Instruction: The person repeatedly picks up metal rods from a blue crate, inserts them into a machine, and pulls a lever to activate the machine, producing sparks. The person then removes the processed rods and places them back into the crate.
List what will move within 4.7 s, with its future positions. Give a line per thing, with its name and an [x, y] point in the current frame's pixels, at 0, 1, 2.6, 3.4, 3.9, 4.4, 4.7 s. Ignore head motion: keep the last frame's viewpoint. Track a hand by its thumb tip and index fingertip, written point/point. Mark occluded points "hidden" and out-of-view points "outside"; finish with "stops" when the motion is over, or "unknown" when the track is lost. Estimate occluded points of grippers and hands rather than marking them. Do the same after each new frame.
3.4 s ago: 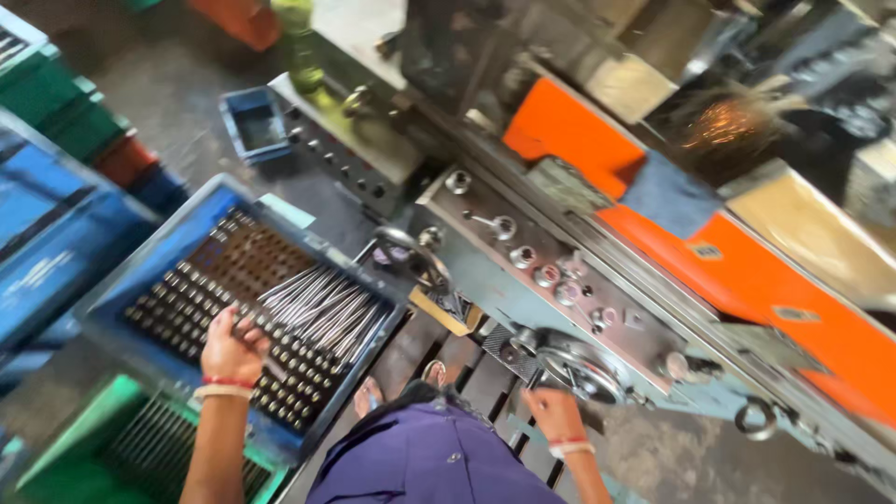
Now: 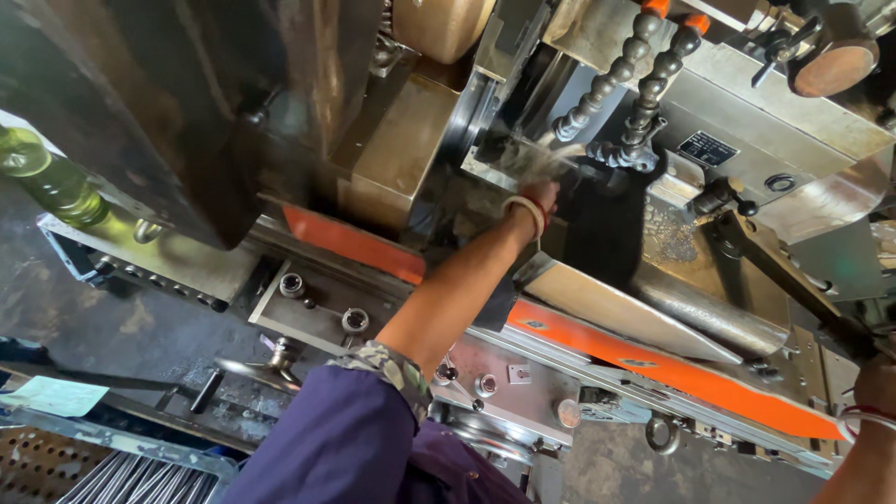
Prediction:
long dark machine lever: hidden [801, 293] hidden hidden [710, 242] hidden hidden
steel rod: hidden [562, 160] hidden hidden [561, 153] [200, 285] [149, 350]
steel rod: hidden [553, 214] [551, 177] [556, 159] [529, 162] [483, 168] hidden
thin metal pin: hidden [851, 400] hidden hidden hidden hidden [175, 345]
left hand: [565, 172]/[565, 185] [546, 130]/[549, 153] [523, 144]/[529, 158] [529, 136]/[527, 135] [581, 170]/[589, 154] [187, 267]/[194, 270] [135, 331]/[150, 355]

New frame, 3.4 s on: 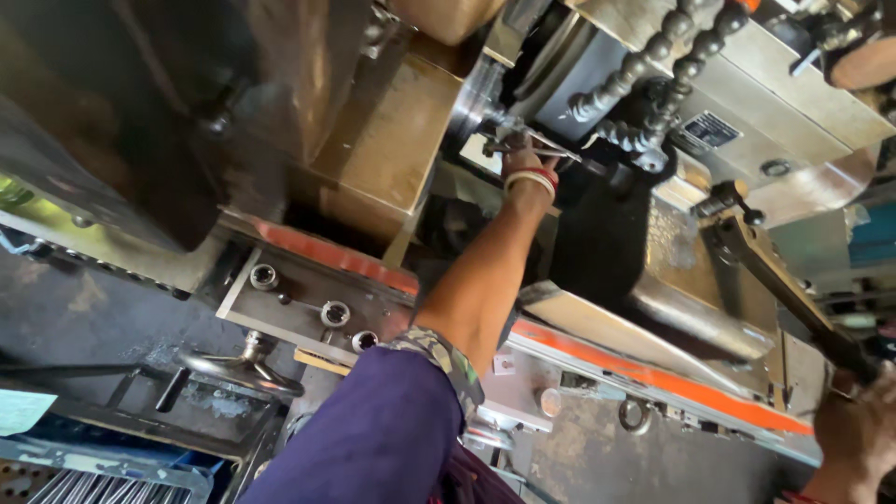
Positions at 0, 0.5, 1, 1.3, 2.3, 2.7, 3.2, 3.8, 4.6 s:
steel rod: hidden [562, 156] [148, 299] [92, 368] outside outside outside outside outside
steel rod: [549, 151] [525, 163] [481, 183] hidden hidden hidden hidden hidden hidden
steel rod: hidden hidden hidden hidden hidden outside [137, 485] outside outside
left hand: [521, 123]/[519, 120] [581, 175]/[591, 157] [131, 281]/[140, 280] [72, 348]/[94, 371] outside outside outside outside outside

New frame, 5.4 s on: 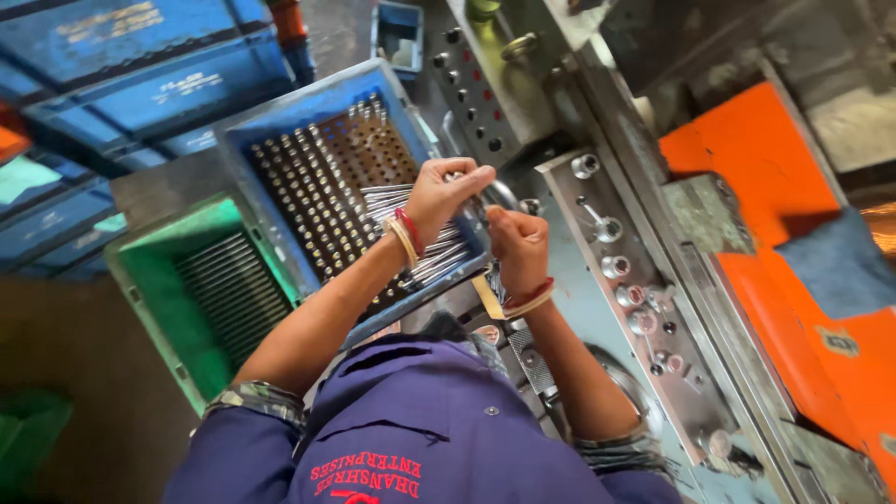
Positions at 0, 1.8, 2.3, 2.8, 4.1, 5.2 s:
steel rod: [476, 195] hidden hidden hidden hidden outside
left hand: [475, 166]/[472, 181] outside [889, 283]/[881, 280] [885, 284]/[884, 277] [894, 270]/[885, 269] outside
right hand: [498, 221]/[510, 257] outside outside unknown

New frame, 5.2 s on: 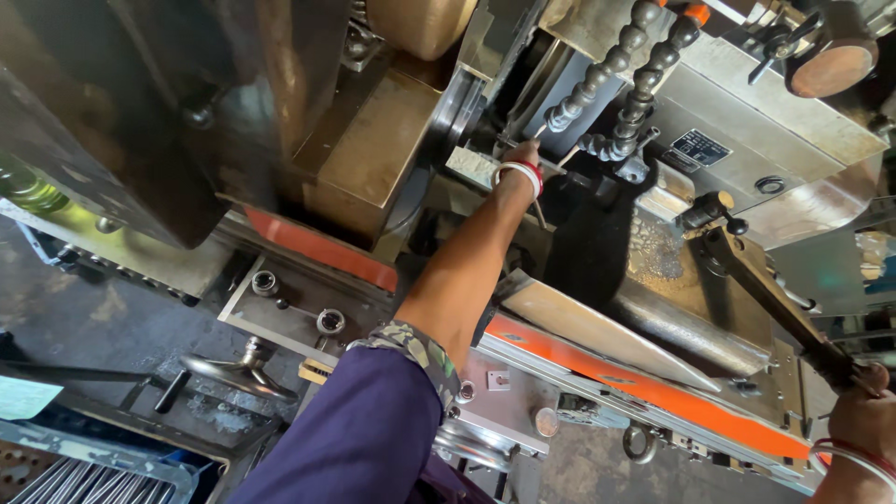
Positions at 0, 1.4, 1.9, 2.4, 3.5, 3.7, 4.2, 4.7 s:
steel rod: [543, 161] hidden hidden hidden [458, 167] [193, 213] outside outside
steel rod: [539, 213] [544, 201] [519, 184] [539, 163] [472, 179] [448, 185] hidden hidden
thin metal pin: hidden hidden hidden hidden hidden hidden [89, 365] [54, 389]
left hand: [539, 125]/[541, 143] [521, 127]/[525, 131] [522, 146]/[523, 155] [512, 133]/[513, 134] [486, 158]/[488, 152] [256, 194]/[255, 182] [45, 343]/[66, 367] outside
right hand: [874, 370]/[854, 382] [856, 380]/[848, 389] unknown

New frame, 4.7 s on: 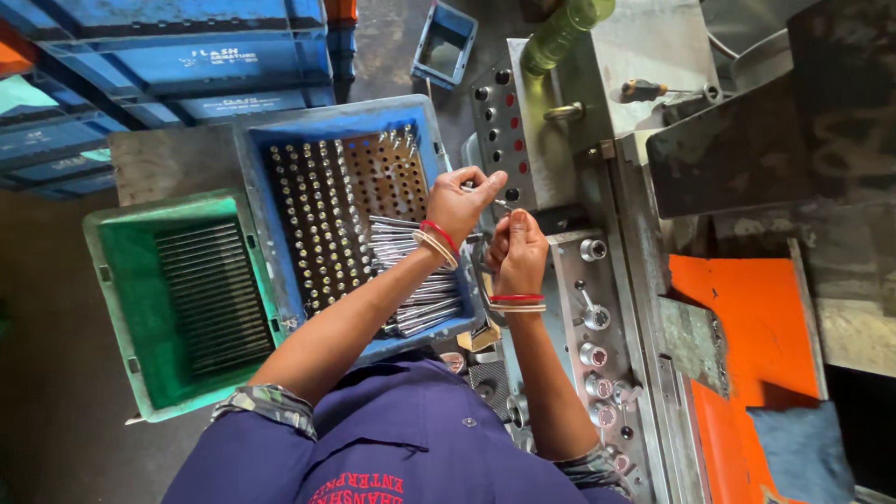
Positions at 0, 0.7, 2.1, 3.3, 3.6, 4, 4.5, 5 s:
steel rod: [490, 197] [422, 182] [409, 143] [375, 160] [375, 160] [375, 160] hidden hidden
steel rod: hidden hidden [452, 261] [459, 277] [452, 285] [459, 293] [385, 254] [518, 258]
thin metal pin: [515, 217] [479, 208] hidden hidden hidden hidden hidden hidden
left hand: [502, 174]/[487, 196] [446, 178]/[441, 198] [426, 130]/[410, 134] [455, 237]/[446, 245] [463, 257]/[457, 277] [475, 264]/[463, 285] [391, 207]/[396, 210] [569, 213]/[570, 217]
right hand: [522, 212]/[504, 230] [468, 217]/[470, 226] [450, 274]/[451, 264] [468, 299]/[466, 302] [468, 315]/[470, 303] [462, 316]/[469, 347] [511, 363]/[512, 384] outside

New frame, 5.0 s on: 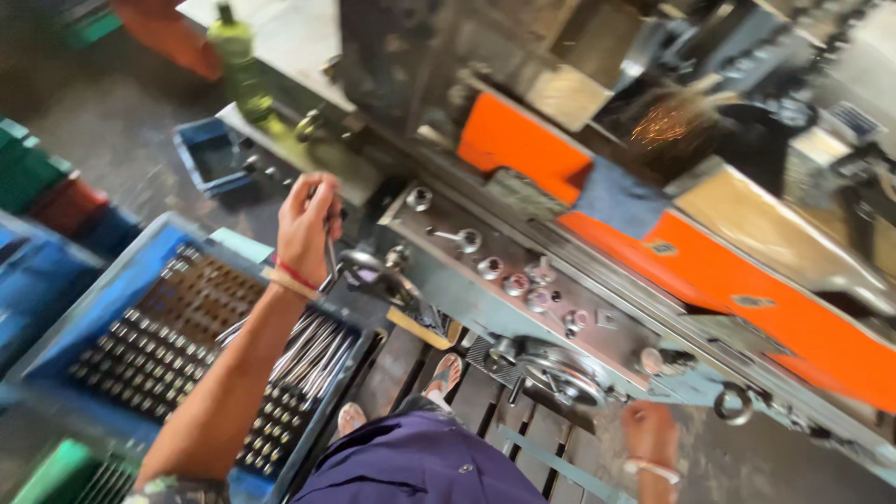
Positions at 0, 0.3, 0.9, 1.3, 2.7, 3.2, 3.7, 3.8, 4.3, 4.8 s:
long dark machine lever: [861, 224] [861, 224] outside outside outside outside outside outside outside outside
steel rod: [330, 252] [560, 112] [630, 183] hidden hidden [674, 164] [670, 167] [670, 167] [672, 166] [679, 161]
left hand: [328, 187]/[334, 189] [594, 32]/[599, 34] [692, 120]/[687, 124] [678, 168]/[671, 171] [659, 181]/[663, 174] [697, 82]/[696, 102] [685, 85]/[684, 106] [687, 92]/[682, 110] [673, 81]/[674, 95] [647, 118]/[643, 128]
right hand: [626, 407]/[628, 406] [892, 379]/[888, 381] outside outside outside outside outside outside outside outside

